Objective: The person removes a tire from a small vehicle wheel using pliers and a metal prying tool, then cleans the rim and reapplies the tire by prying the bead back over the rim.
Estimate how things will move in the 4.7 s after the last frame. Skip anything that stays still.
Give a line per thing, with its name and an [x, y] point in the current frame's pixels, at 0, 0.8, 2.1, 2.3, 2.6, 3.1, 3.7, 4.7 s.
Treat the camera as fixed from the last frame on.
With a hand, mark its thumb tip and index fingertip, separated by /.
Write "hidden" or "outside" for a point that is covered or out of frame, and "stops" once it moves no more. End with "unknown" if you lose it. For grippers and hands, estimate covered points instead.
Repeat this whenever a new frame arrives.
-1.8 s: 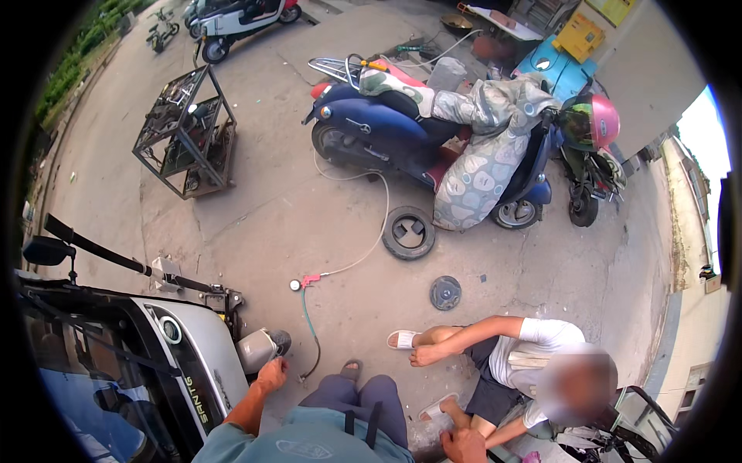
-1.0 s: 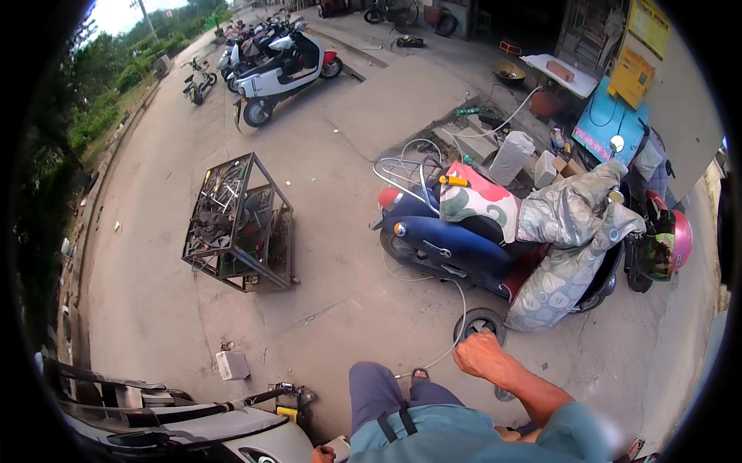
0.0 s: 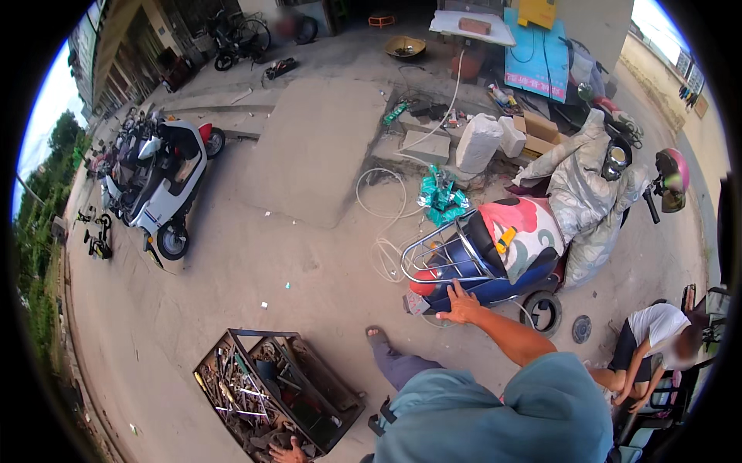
metal tray of repair supplies: [504, 98] [504, 98] [504, 98] [504, 98] [504, 98] [489, 102] stops
clear plastic jar of small parts: hidden hidden [507, 73] [507, 73] [507, 73] [507, 73] [493, 84] [506, 66]
left hand: [299, 437]/[276, 438] [253, 356]/[250, 358] [417, 116]/[416, 117] [461, 109]/[462, 108] [494, 114]/[499, 110] [465, 107]/[468, 107] [485, 100]/[478, 93] [477, 87]/[480, 98]
right hand: [437, 318]/[451, 286] [423, 301]/[440, 286] [478, 131]/[492, 133] [479, 127]/[494, 131] [475, 127]/[491, 133] stops

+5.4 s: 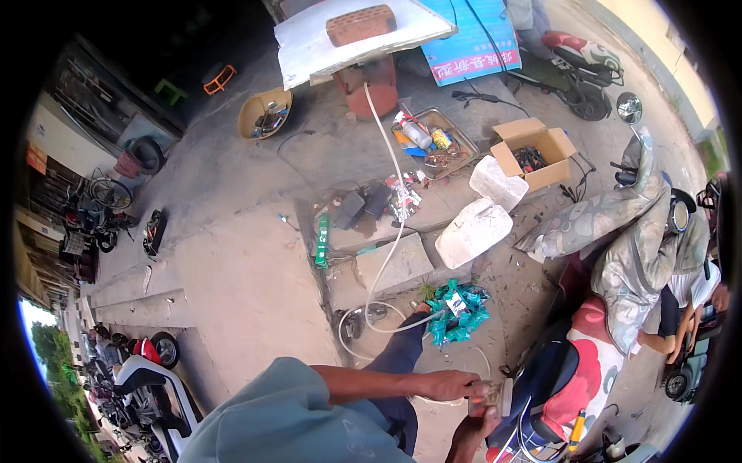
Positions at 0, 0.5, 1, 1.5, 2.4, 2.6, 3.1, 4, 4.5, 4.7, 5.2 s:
clear plastic jar of small parts: [489, 397] outside hidden hidden hidden hidden hidden hidden hidden hidden hidden
left hand: [484, 390]/[481, 384] outside outside outside outside outside outside outside outside outside outside
right hand: [491, 413]/[492, 392] outside outside outside outside outside outside outside outside outside unknown

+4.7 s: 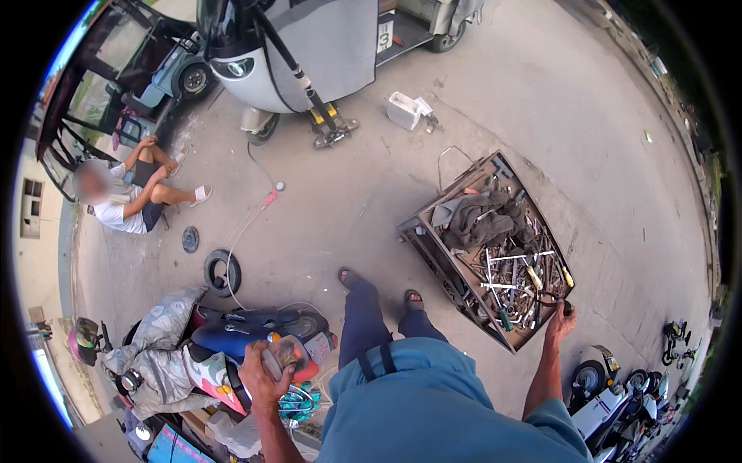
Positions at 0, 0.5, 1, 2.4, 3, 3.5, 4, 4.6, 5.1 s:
clear plastic jar of small parts: [283, 357] [217, 304] [176, 258] [143, 111] [178, 77] [206, 91] [200, 90] [199, 108] [205, 120]
steel pliers: [554, 301] [566, 174] [316, 122] [195, 63] [222, 75] [239, 103] [224, 103] [222, 97] [217, 102]
left hand: [297, 366]/[267, 346] [234, 308]/[209, 293] [189, 259]/[173, 259] [148, 117]/[142, 114] [183, 82]/[178, 83] [208, 90]/[207, 94] [196, 85]/[197, 99] [199, 111]/[197, 107] [212, 122]/[203, 120]
right hand: [562, 301]/[565, 307] [593, 170]/[576, 163] [285, 112]/[292, 104] [182, 58]/[188, 59] [215, 70]/[217, 71] [235, 99]/[236, 100] [220, 100]/[223, 103] [216, 95]/[222, 98] [210, 104]/[214, 101]

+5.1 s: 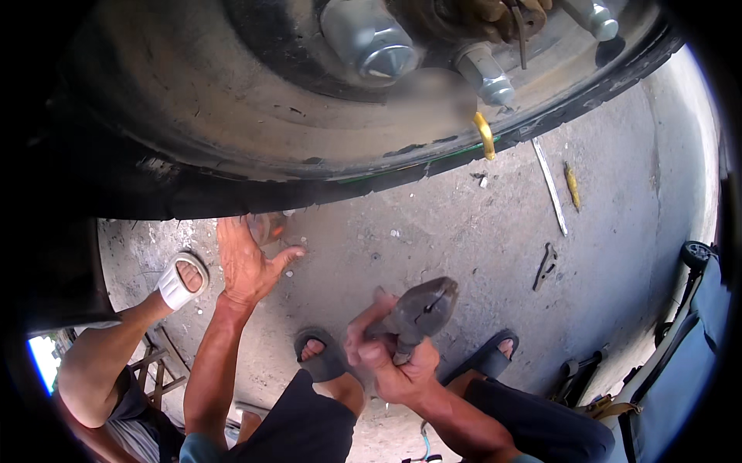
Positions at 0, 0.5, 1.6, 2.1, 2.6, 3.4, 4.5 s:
steel pliers: [412, 324] [507, 215] [463, 175] [478, 174] [432, 194] [430, 222] hidden
small vehicle wheel with black tire: [429, 52] [477, 5] outside outside outside [495, 2] outside
brass valve stem: [485, 135] [485, 135] [412, 113] [452, 122] [440, 161] [413, 186] [413, 186]
left hand: [302, 252]/[254, 197] [403, 148]/[378, 93] [338, 150]/[302, 80] [509, 250]/[484, 202] [449, 225]/[439, 193] [365, 161]/[338, 89] [329, 144]/[268, 94]
right hand: [363, 348]/[384, 279] [510, 269]/[487, 223] [471, 218]/[439, 237] [456, 218]/[461, 216] [402, 208]/[417, 188] [439, 222]/[446, 213] [448, 100]/[473, 78]

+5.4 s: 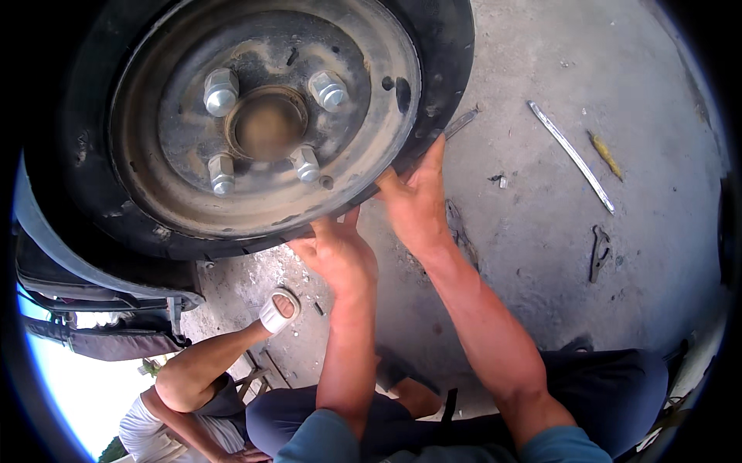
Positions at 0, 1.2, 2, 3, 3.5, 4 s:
flat metal tire lever: [573, 156] [573, 156] [566, 152] [476, 200] [440, 195] [477, 225]
small vehicle wheel with black tire: [268, 124] [273, 118] [276, 116] [275, 114] [281, 111] [273, 114]
left hand: [317, 200]/[288, 185] [333, 182]/[331, 174] [337, 179]/[317, 174] [350, 170]/[335, 163] [352, 171]/[343, 166] [350, 173]/[342, 177]
right hand: [372, 157]/[410, 117] [367, 203]/[350, 189] [566, 172]/[581, 163] [478, 198]/[483, 194] [435, 196]/[440, 197] [448, 221]/[461, 216]

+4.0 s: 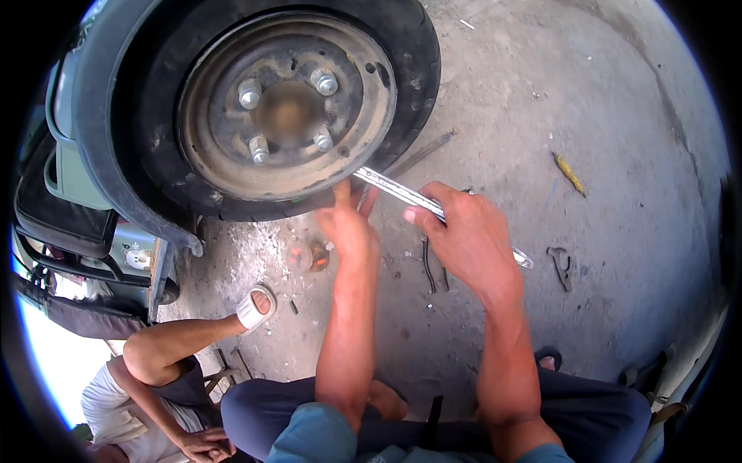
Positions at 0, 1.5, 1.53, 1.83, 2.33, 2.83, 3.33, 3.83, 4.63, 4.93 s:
flat metal tire lever: [438, 211] [402, 205] [401, 202] [406, 215] [417, 193] [415, 181] [405, 193] [445, 212] [514, 164] [511, 80]
small vehicle wheel with black tire: [288, 111] [264, 114] [265, 113] [269, 116] [315, 112] [376, 103] [389, 105] [361, 97] [338, 96] [333, 103]
left hand: [339, 173]/[331, 179] [332, 174]/[330, 170] [332, 173]/[330, 170] [337, 174]/[329, 170] [354, 170]/[343, 169] [370, 173]/[357, 170] [374, 176]/[349, 174] [379, 163]/[369, 159] [365, 169]/[353, 164] [467, 161]/[461, 156]
right hand: [417, 213]/[428, 212] [400, 207]/[405, 209] [398, 206]/[403, 208] [407, 222]/[410, 224] [443, 223]/[432, 183] [464, 212]/[432, 161] [441, 223]/[443, 188] [464, 219]/[460, 232] [514, 150]/[506, 157] [534, 94]/[538, 110]

